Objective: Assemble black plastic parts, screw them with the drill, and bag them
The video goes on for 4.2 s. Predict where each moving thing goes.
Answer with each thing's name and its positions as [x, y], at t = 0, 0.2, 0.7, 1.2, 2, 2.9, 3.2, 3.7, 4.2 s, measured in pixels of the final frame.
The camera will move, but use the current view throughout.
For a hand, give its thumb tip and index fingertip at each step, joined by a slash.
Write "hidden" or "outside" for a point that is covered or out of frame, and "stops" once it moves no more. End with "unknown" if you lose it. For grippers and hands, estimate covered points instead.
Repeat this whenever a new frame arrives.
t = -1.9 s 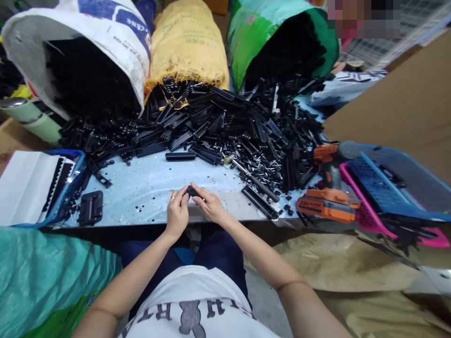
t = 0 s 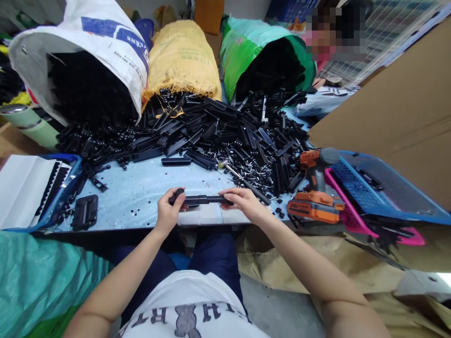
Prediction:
black plastic channel piece: [189, 200] [180, 207] [179, 209] [181, 206] stops
long flat black lever: [217, 199] [209, 215] [210, 214] [207, 209] [203, 210] [207, 208] stops
left hand: [185, 193]/[184, 188] [197, 202]/[195, 201] [203, 222]/[198, 205] [201, 213]/[198, 197] [178, 153]/[181, 155] [178, 158]/[179, 158] [169, 171]/[170, 169] [154, 204]/[153, 204] [158, 203]/[157, 204]
right hand: [222, 197]/[218, 194] [210, 220]/[206, 208] [209, 218]/[213, 213] [209, 213]/[212, 208] [205, 213]/[204, 207] [228, 154]/[227, 151] [220, 153]/[222, 148] [198, 165]/[198, 164] [204, 184]/[205, 185]

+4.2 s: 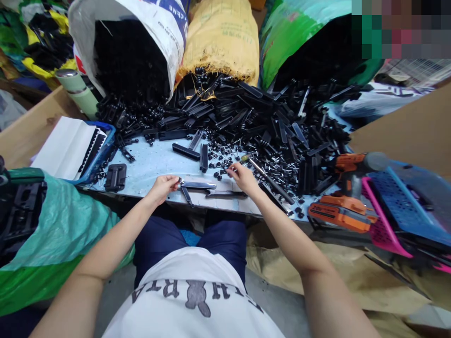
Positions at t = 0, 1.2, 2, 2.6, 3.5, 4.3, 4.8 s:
black plastic channel piece: [198, 185] [199, 186] [198, 186] [204, 187] [202, 192] [206, 157] [206, 157]
black plastic channel piece: [204, 157] [204, 157] [204, 157] [204, 157] [205, 154] [210, 183] [211, 184]
long flat black lever: [226, 193] [226, 193] [221, 195] [221, 193] [210, 198] hidden hidden
left hand: [183, 179]/[181, 181] [185, 180]/[184, 182] [186, 183]/[186, 178] [207, 202]/[208, 186] [215, 205]/[209, 185] unknown
right hand: [227, 170]/[228, 171] [213, 186]/[215, 189] [216, 198]/[213, 184] [219, 198]/[225, 189] [208, 152]/[210, 148] [212, 191]/[213, 182] [210, 172]/[204, 168]

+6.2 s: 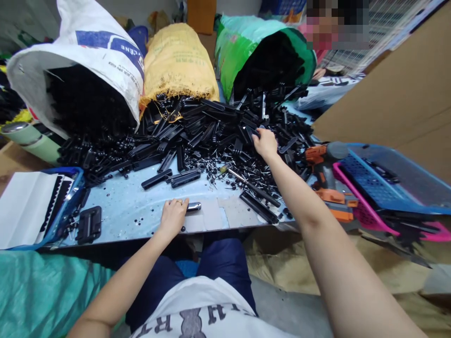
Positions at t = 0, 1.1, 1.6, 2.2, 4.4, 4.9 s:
short black link arm: hidden [214, 124] [184, 213] [147, 208] hidden hidden
left hand: [183, 209]/[188, 200] [183, 211]/[179, 196] [184, 219]/[184, 214] [149, 213]/[147, 210] unknown
right hand: [253, 137]/[256, 131] [210, 130]/[211, 124] [189, 212]/[193, 209] [202, 194]/[201, 188] [295, 118]/[314, 115] unknown

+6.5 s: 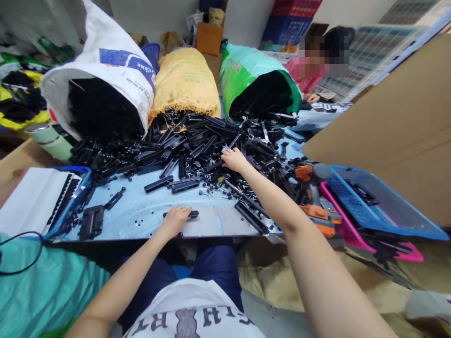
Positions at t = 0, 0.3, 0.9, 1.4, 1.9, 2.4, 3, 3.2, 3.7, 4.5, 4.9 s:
black plastic channel piece: [182, 214] [176, 219] [173, 225] [187, 220] stops
long flat black lever: [225, 153] [212, 211] [203, 228] [211, 223] stops
left hand: [189, 219]/[192, 211] [185, 222]/[187, 215] [195, 235]/[190, 218] [204, 201]/[205, 196] [193, 197]/[199, 192] [186, 203]/[187, 200] [165, 219]/[162, 221] [166, 219]/[165, 220] [168, 219]/[167, 221] [168, 224]/[173, 219] [168, 223]/[172, 218]
right hand: [223, 165]/[223, 161] [217, 215]/[220, 210] [205, 232]/[210, 227] [211, 204]/[212, 203] [209, 194]/[207, 190] [212, 202]/[209, 195] [198, 199]/[197, 197] [200, 206]/[203, 203] [200, 217]/[200, 215] stops

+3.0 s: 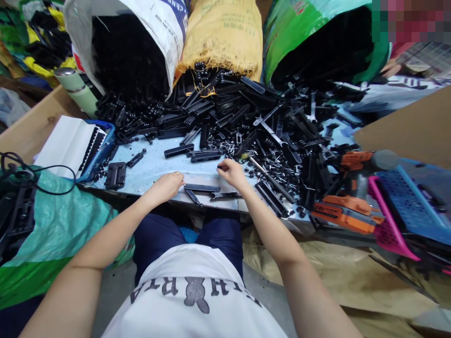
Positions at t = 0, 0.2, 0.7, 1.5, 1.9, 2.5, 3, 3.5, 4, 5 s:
black plastic channel piece: [202, 188] [202, 188] [202, 188] [203, 188] [204, 187] [210, 190] [206, 171] [203, 154] stops
black plastic channel piece: [204, 136] [204, 136] [204, 136] [204, 136] [204, 136] [204, 136] [204, 136] [206, 142] [207, 150] [220, 188]
short black link arm: [136, 159] [136, 159] [136, 159] [136, 159] [136, 159] [136, 159] [136, 159] [136, 159] [139, 158] [207, 179]
left hand: [184, 183]/[181, 184] [185, 183]/[184, 184] [187, 183]/[186, 185] [186, 189]/[190, 185] [186, 188]/[190, 184] [211, 196]/[208, 185] [223, 205]/[227, 197] [211, 167]/[210, 154] [142, 158]/[140, 154] [207, 182]/[211, 172]
right hand: [218, 170]/[218, 168] [222, 176]/[224, 174] [221, 186]/[220, 185] [223, 185]/[220, 184] [223, 188]/[218, 188] [223, 201]/[232, 194] [233, 195]/[217, 183] [201, 138]/[200, 141] [201, 143]/[199, 141] [215, 183]/[211, 169]

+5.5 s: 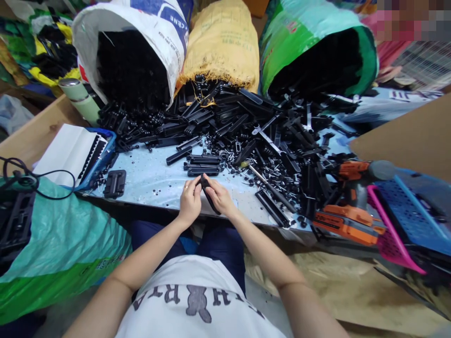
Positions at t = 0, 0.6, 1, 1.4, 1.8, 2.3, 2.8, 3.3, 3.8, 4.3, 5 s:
black plastic channel piece: [211, 195] [206, 198] [202, 195] [200, 196] [198, 196] [201, 197] [204, 197] [203, 196] [203, 197] [204, 197] hidden
short black link arm: [199, 183] hidden hidden hidden hidden hidden [195, 208] [193, 206] [193, 205] [194, 207] hidden
long flat black lever: hidden hidden [233, 176] [225, 205] [225, 201] [231, 205] [231, 205] [231, 205] [226, 205] [228, 203] hidden
left hand: [199, 188]/[202, 177] [200, 196]/[209, 191] [209, 200]/[212, 192] [218, 210]/[217, 194] [217, 207]/[214, 195] [241, 172]/[240, 174] [183, 191]/[187, 188] [182, 195]/[190, 197] [184, 199]/[192, 193] [189, 201]/[192, 194] [217, 262]/[225, 266]
right hand: [209, 184]/[204, 171] [228, 138]/[224, 135] [230, 182]/[235, 175] [222, 212]/[225, 208] [221, 205]/[224, 201] [254, 182]/[252, 182] [227, 194]/[223, 193] [222, 197]/[219, 198] [221, 201]/[216, 196] [221, 208]/[217, 196] [261, 290]/[236, 266]

